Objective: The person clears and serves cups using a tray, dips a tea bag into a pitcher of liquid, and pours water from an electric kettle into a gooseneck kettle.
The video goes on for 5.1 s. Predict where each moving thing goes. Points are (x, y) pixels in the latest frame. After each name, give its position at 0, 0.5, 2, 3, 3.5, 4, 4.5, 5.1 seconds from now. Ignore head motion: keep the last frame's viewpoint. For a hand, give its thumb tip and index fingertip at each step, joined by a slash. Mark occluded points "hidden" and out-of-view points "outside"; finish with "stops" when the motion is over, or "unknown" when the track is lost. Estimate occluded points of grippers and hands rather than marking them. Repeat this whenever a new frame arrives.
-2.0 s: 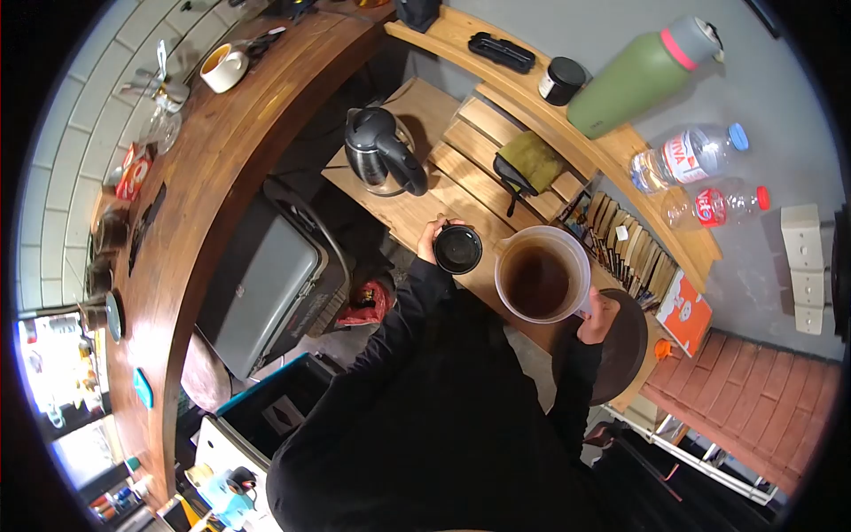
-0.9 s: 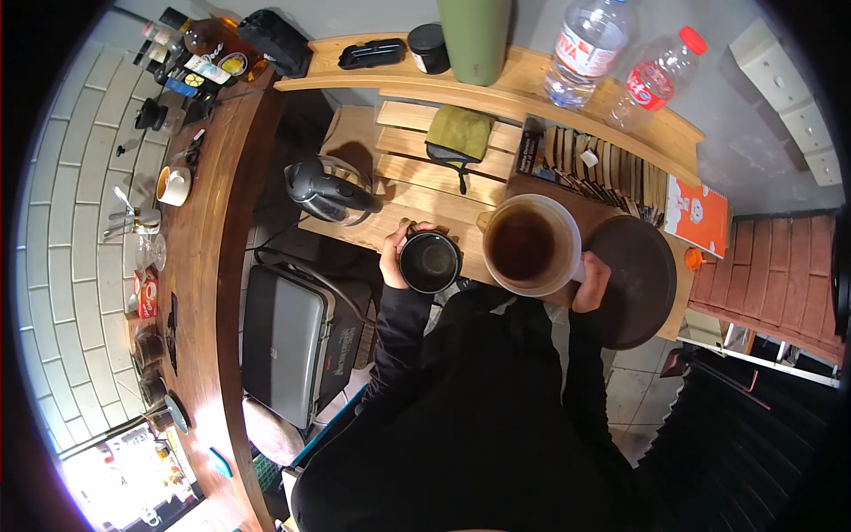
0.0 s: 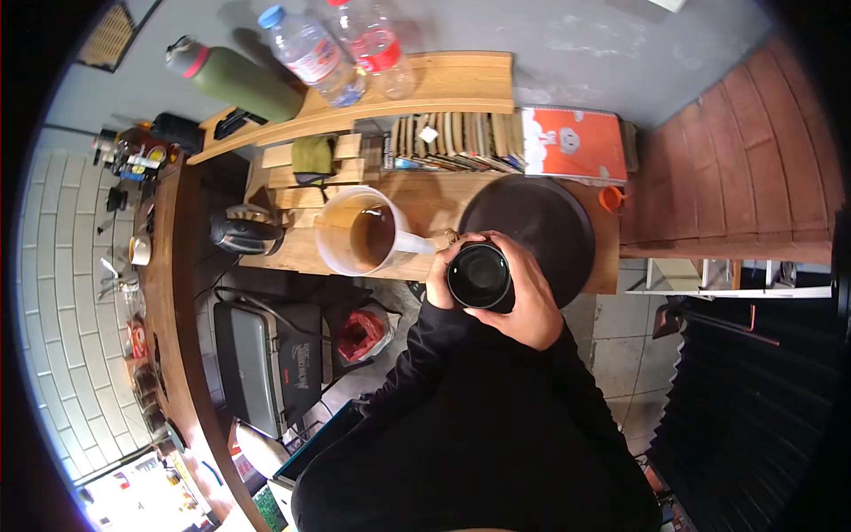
black cup with wooden handle: (479, 275) (537, 271) (532, 248) (531, 244) (539, 261) (554, 310) (602, 380) (673, 435)
round dark brown serving tray: (528, 242) (528, 242) (528, 249) (530, 250) (537, 264) (552, 309) (601, 380) (669, 435)
left hand: (448, 248)/(480, 240) (509, 248)/(536, 240) (475, 270)/(466, 268) (466, 255)/(456, 260) (478, 244)/(476, 243) (512, 263)/(511, 253) (614, 339)/(607, 322) (698, 404)/(696, 388)
right hand: (479, 305)/(499, 236) (528, 290)/(553, 245) (539, 253)/(559, 227) (597, 248)/(604, 239) (610, 283)/(617, 280) (604, 358)/(609, 359) (599, 434)/(600, 437) (648, 476)/(646, 481)

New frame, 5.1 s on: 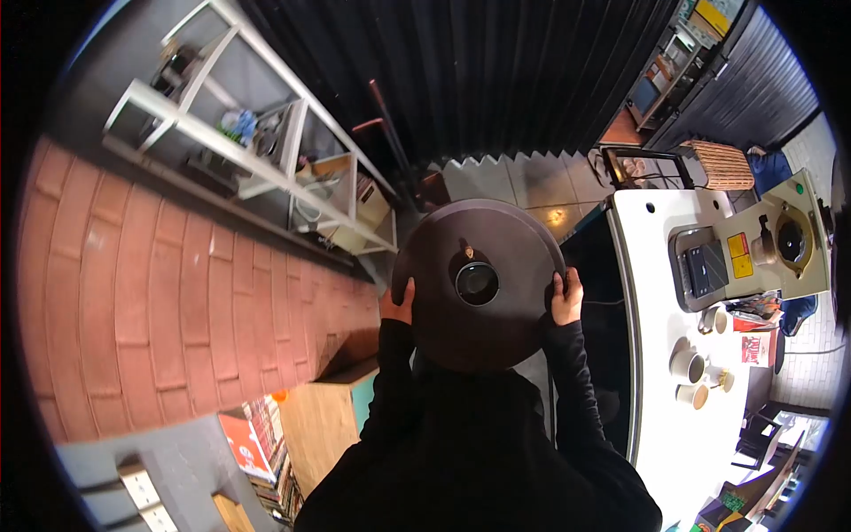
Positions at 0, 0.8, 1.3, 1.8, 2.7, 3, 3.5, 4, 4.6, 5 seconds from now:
black cup with wooden handle: (476, 282) (523, 98) (593, 69) (658, 77) (734, 140) (758, 172) (787, 219) (804, 260) (812, 274) (810, 258)
round dark brown serving tray: (479, 285) (525, 101) (596, 74) (659, 84) (732, 143) (757, 176) (786, 220) (803, 261) (811, 275) (809, 258)
left hand: (413, 280)/(405, 277) (481, 74)/(467, 80) (560, 49)/(551, 51) (639, 54)/(636, 57) (729, 124)/(726, 126) (758, 157)/(753, 158) (783, 196)/(781, 199) (799, 237)/(796, 241) (806, 248)/(799, 249) (807, 234)/(801, 236)
right hand: (555, 276)/(565, 269) (587, 129)/(589, 136) (641, 102)/(642, 108) (688, 119)/(689, 123) (742, 168)/(740, 170) (761, 202)/(760, 204) (791, 248)/(790, 251) (808, 285)/(807, 285) (817, 298)/(817, 299) (826, 259)/(831, 260)

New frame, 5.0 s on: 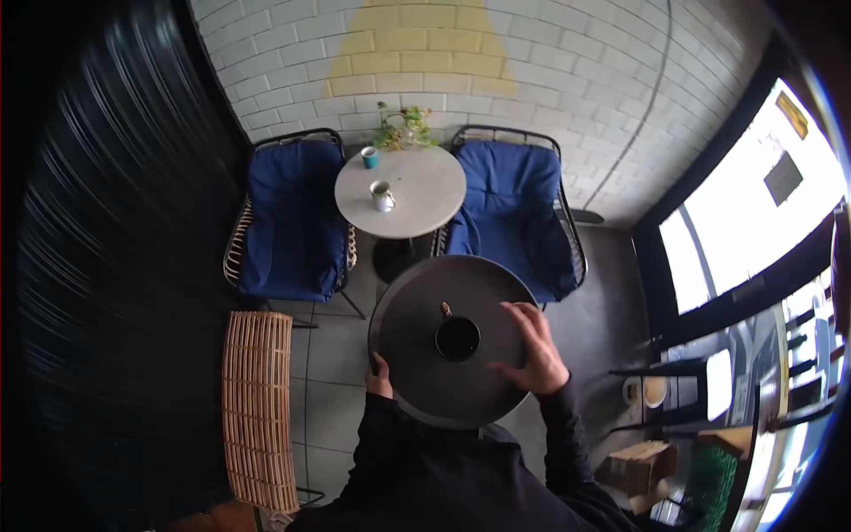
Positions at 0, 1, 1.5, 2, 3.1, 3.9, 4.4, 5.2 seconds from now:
black cup with wooden handle: (457, 338) (412, 139) (424, 164) (424, 174) (425, 168) stops
round dark brown serving tray: (455, 342) (353, 206) (327, 181) (325, 197) (335, 187) (376, 170) (431, 206) (566, 502)
left hand: (377, 353)/(380, 352) (299, 222)/(305, 236) (289, 190)/(282, 206) (287, 208)/(281, 224) (289, 201)/(285, 212) (330, 170)/(326, 185) (389, 186)/(387, 187) (575, 438)/(573, 439)
right hand: (500, 356)/(520, 300) (405, 138)/(407, 113) (417, 164)/(422, 146) (418, 174)/(422, 156) (421, 167)/(429, 146) (430, 161)/(432, 165) (482, 234)/(485, 233) outside

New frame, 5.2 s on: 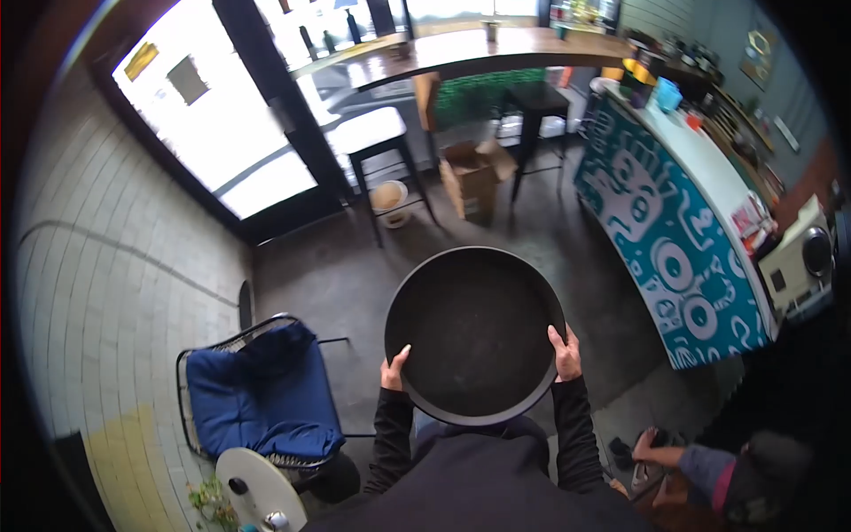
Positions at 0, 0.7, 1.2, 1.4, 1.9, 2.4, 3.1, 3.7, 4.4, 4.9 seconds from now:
round dark brown serving tray: (476, 335) (600, 226) (630, 185) (647, 179) (667, 176) (674, 181) (680, 185) (686, 189) (701, 195) (684, 187)
left hand: (403, 352)/(410, 345) (560, 205)/(560, 206) (610, 165)/(607, 166) (629, 165)/(625, 166) (654, 154)/(650, 155) (662, 155)/(659, 156) (670, 161)/(668, 161) (676, 165)/(675, 163) (674, 150)/(673, 154) (656, 149)/(662, 152)
right hand: (550, 329)/(546, 319) (665, 214)/(660, 212) (686, 170)/(679, 169) (698, 161)/(691, 161) (713, 166)/(706, 165) (718, 176)/(712, 176) (721, 187)/(717, 183) (729, 190)/(726, 191) (742, 202)/(741, 207) (729, 189)/(726, 193)

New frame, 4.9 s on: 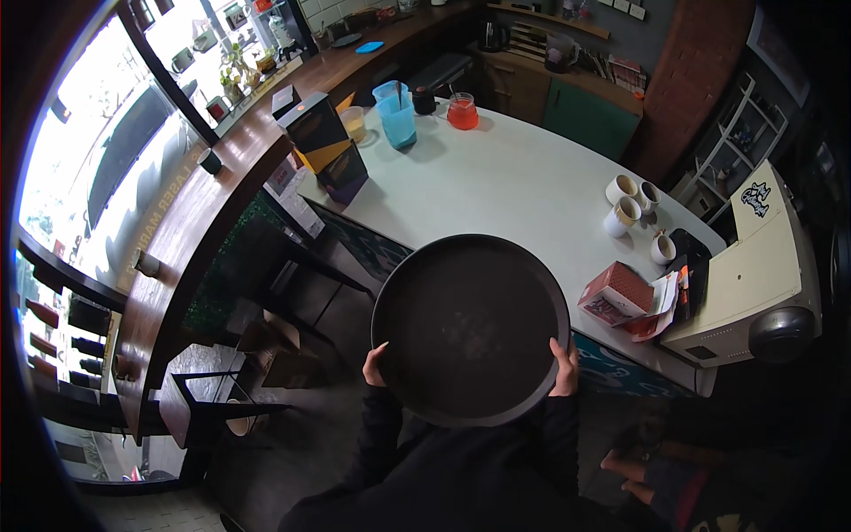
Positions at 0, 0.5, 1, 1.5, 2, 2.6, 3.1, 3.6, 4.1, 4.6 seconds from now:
round dark brown serving tray: (471, 330) (459, 328) (459, 325) (470, 266) (465, 231) (456, 206) stops
blue plastic container: (398, 121) (398, 121) (398, 121) (398, 121) (398, 121) (398, 121) (398, 121) (397, 117) (407, 135) (409, 138)
metal spoon: (399, 97) (399, 97) (399, 97) (399, 97) (399, 97) (399, 97) (394, 102) (394, 95) (404, 119) (405, 120)
left hand: (373, 350)/(389, 341) (367, 349)/(384, 342) (385, 328)/(396, 323) (404, 249)/(405, 261) (403, 215)/(391, 229) (398, 178)/(388, 185) (401, 170)/(390, 172) (410, 119)/(383, 104) (410, 129)/(388, 118) (411, 133)/(390, 118)
right hand: (556, 340)/(554, 325) (542, 333)/(539, 321) (534, 317)/(533, 324) (539, 259)/(545, 267) (526, 226)/(535, 232) (427, 104)/(430, 100) (390, 90)/(395, 88) (400, 91)/(395, 88) (407, 116)/(401, 110) (410, 121)/(405, 113)

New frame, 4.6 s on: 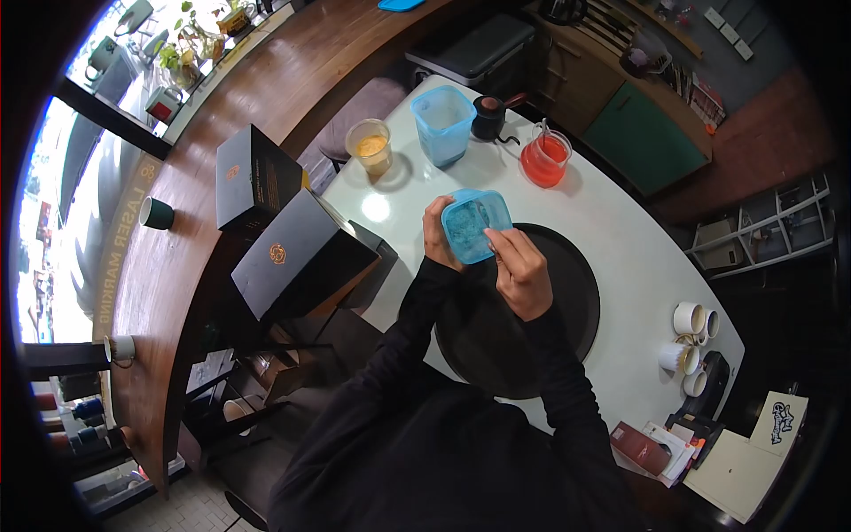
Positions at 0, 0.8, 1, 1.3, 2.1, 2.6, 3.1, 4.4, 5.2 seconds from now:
round dark brown serving tray: (516, 311) (516, 311) (516, 311) (516, 311) (518, 310) (516, 340) (512, 429) (620, 518) (655, 506)
blue plastic container: (475, 226) (481, 235) (479, 234) (476, 219) (462, 195) stops
metal spoon: (484, 226) (493, 250) (490, 251) (498, 244) (499, 194) (499, 194) (499, 194) hidden hidden
left hand: (484, 229)/(452, 200) (490, 243)/(461, 210) (489, 246)/(459, 211) (489, 239)/(459, 198) (470, 260)/(436, 228) (459, 306)/(449, 287) (435, 420)/(449, 405) outside/(608, 529) (642, 521)/(640, 514)
right hand: (498, 247)/(493, 232) (499, 270)/(499, 256) (504, 269)/(506, 259) (504, 271)/(515, 249) (576, 354)/(588, 355) (573, 393)/(578, 393) (581, 478)/(584, 477) (638, 527)/(641, 520) (672, 514)/(672, 510)

